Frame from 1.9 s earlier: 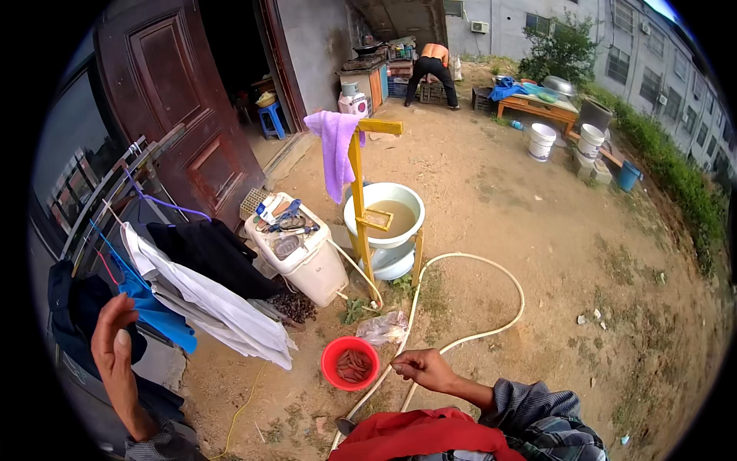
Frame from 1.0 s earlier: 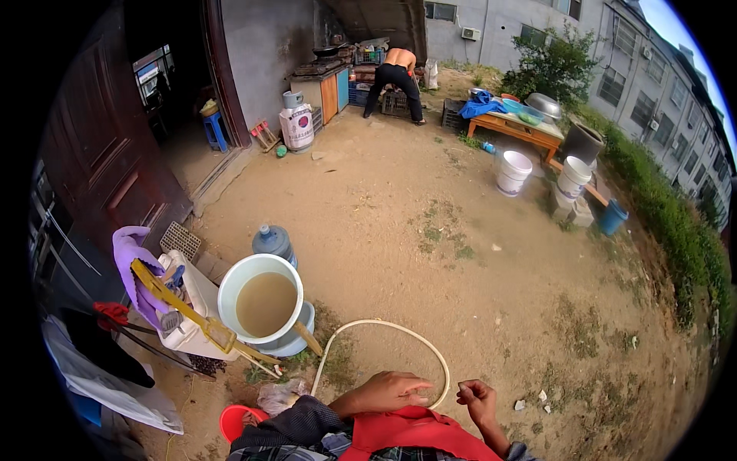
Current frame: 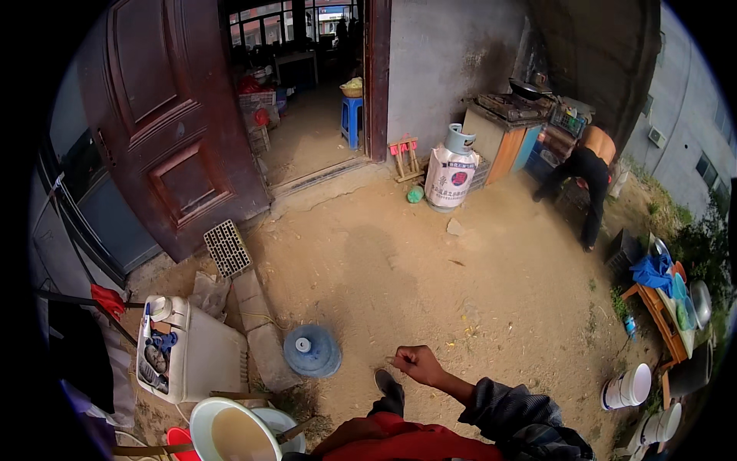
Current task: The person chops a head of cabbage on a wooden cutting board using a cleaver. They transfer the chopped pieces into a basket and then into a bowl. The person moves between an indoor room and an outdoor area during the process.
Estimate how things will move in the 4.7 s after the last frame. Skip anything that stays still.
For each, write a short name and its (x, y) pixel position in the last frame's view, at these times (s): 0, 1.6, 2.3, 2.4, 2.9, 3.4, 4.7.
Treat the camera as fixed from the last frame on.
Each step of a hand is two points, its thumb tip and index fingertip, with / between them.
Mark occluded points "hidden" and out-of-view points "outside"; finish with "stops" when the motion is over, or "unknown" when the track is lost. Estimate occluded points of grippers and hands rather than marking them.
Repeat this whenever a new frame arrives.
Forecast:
left hand: (370, 429)/(370, 431) (308, 98)/(306, 103) (279, 106)/(276, 110) (285, 99)/(284, 101) (315, 73)/(315, 74) (349, 59)/(348, 60) (374, 51)/(386, 51)
right hand: (395, 362)/(406, 365) (313, 106)/(314, 110) (343, 62)/(345, 62) (354, 61)/(357, 61) (370, 63)/(377, 64) (365, 60)/(371, 59) (359, 55)/(360, 58)

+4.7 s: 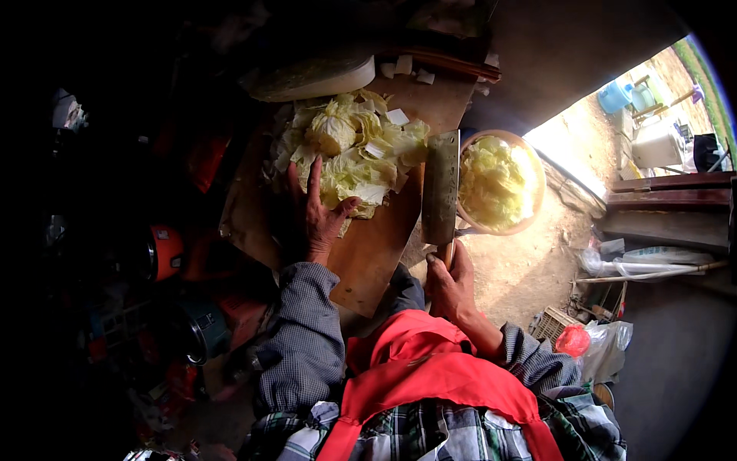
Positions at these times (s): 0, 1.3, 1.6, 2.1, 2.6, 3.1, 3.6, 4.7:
cleaver with wooden handle: (441, 194) (378, 237) (490, 220) (531, 207) (529, 200) (524, 202) (534, 198) (392, 133)
bunch of chopped pale cabbage: (351, 167) (334, 182) (466, 157) (510, 170) (497, 166) stops
left hand: (365, 203)/(318, 157) (359, 190)/(343, 169) (494, 176)/(487, 152) (523, 189)/(525, 173) (511, 199)/(515, 175) (505, 204)/(507, 172) (505, 180)/(502, 166) (281, 135)/(269, 129)
right hand: (432, 260)/(436, 242) (388, 315)/(385, 285) (483, 293)/(480, 272) (524, 252)/(531, 236) (521, 244)/(533, 222) (518, 247)/(529, 223) (533, 248)/(542, 223) (399, 207)/(404, 169)

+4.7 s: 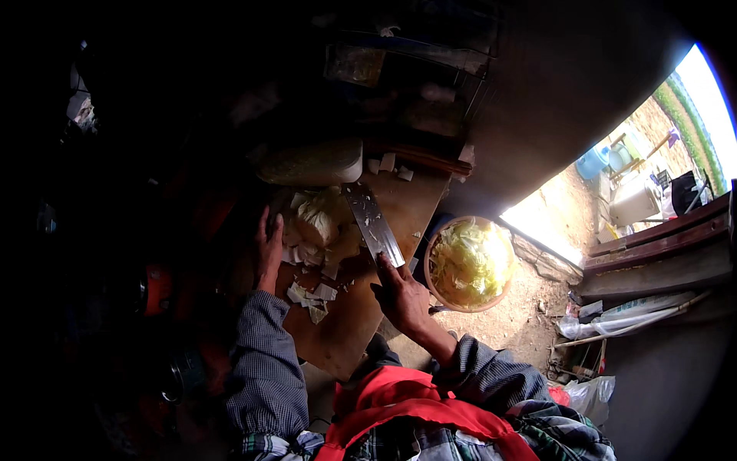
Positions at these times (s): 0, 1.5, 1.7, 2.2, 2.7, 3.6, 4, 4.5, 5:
left hand: (281, 217)/(270, 208) (596, 164)/(590, 158) (590, 157)/(584, 148) (590, 148)/(583, 146) (572, 102)/(568, 105) (504, 17)/(502, 17) (481, 5)/(480, 7) outside outside
right hand: (376, 290)/(382, 258) (608, 227)/(604, 237) (606, 213)/(605, 218) (598, 175)/(597, 180) (571, 90)/(569, 92) (526, 45)/(526, 46) outside outside outside

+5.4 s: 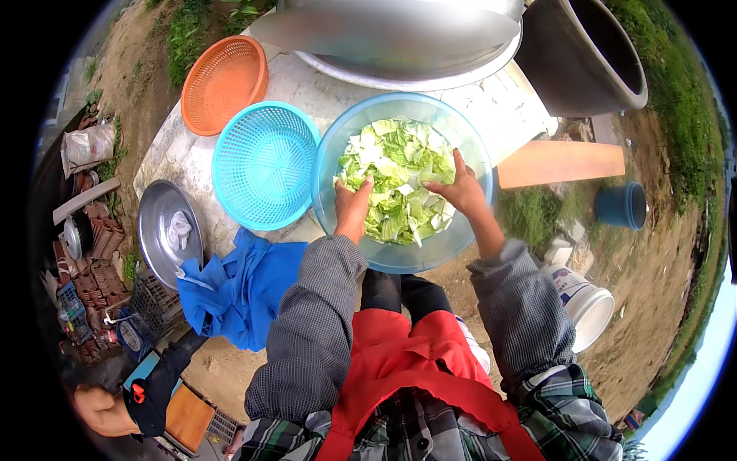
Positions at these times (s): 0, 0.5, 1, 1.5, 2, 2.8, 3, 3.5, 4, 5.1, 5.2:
orange plastic colander: (225, 85) (225, 85) (225, 85) (225, 85) (225, 85) (225, 85) (225, 85) (225, 85) (200, 71) outside (394, 460)
left hand: (377, 179)/(347, 180) (379, 203)/(364, 172) (392, 209)/(366, 184) (408, 217)/(388, 194) (390, 192)/(379, 199) (410, 216)/(397, 187) (419, 217)/(407, 203) (210, 145)/(200, 149) (191, 110)/(194, 110) outside (413, 458)/(412, 460)
right hand: (426, 189)/(457, 155) (420, 202)/(421, 150) (418, 221)/(410, 175) (432, 209)/(423, 172) (437, 192)/(435, 181) (400, 183)/(392, 163) (406, 188)/(394, 170) (422, 201)/(426, 200) (426, 249)/(429, 247) (296, 460)/(302, 455) (295, 449)/(295, 444)

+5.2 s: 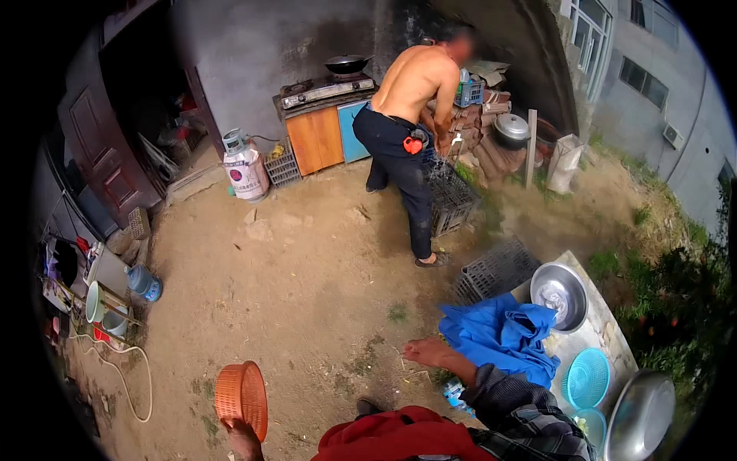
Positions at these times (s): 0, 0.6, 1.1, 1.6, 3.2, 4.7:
round peach plastic basket: hidden hidden hidden hidden (220, 92) (229, 107)
orange plastic colander: (241, 401) (180, 314) (162, 250) (155, 164) (204, 77) (254, 62)
bunch of chopped pale cabbage: hidden hidden hidden hidden (221, 91) (229, 107)
left hand: (245, 428)/(239, 423) (175, 334)/(173, 338) (154, 259)/(155, 260) (148, 176)/(149, 177) (196, 87)/(198, 87) (247, 64)/(246, 68)
right hand: (411, 362)/(410, 362) (290, 256)/(291, 257) (216, 193)/(217, 193) (192, 156)/(192, 159) (205, 100)/(206, 103) (224, 107)/(223, 112)

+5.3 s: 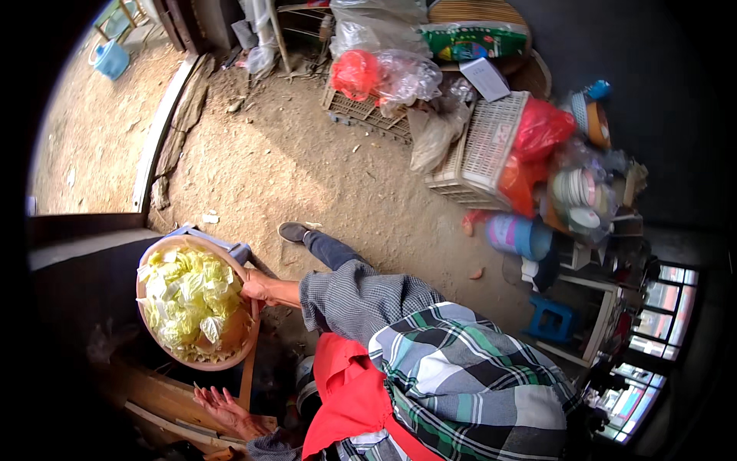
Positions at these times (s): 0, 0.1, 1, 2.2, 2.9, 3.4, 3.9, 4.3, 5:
round peach plastic basket: (198, 302) (210, 295) (468, 210) (588, 278) (604, 268) (600, 268) (600, 271) (592, 267) hidden
bunch of chopped pale cabbage: (190, 294) (204, 284) (471, 206) (589, 277) (606, 267) (601, 268) (601, 271) (593, 268) hidden
left hand: (198, 399)/(196, 389) (180, 378)/(179, 370) (440, 183)/(429, 168) (586, 251)/(584, 253) (604, 242)/(603, 243) (600, 246)/(599, 247) (601, 250)/(600, 251) (598, 246)/(596, 249) (579, 344)/(575, 350)
right hand: (248, 295)/(240, 286) (265, 295)/(256, 284) (503, 253)/(499, 245) (585, 300)/(583, 297) (602, 282)/(600, 281) (599, 280)/(596, 278) (599, 281)/(597, 281) (598, 284)/(594, 285) (574, 341)/(565, 353)

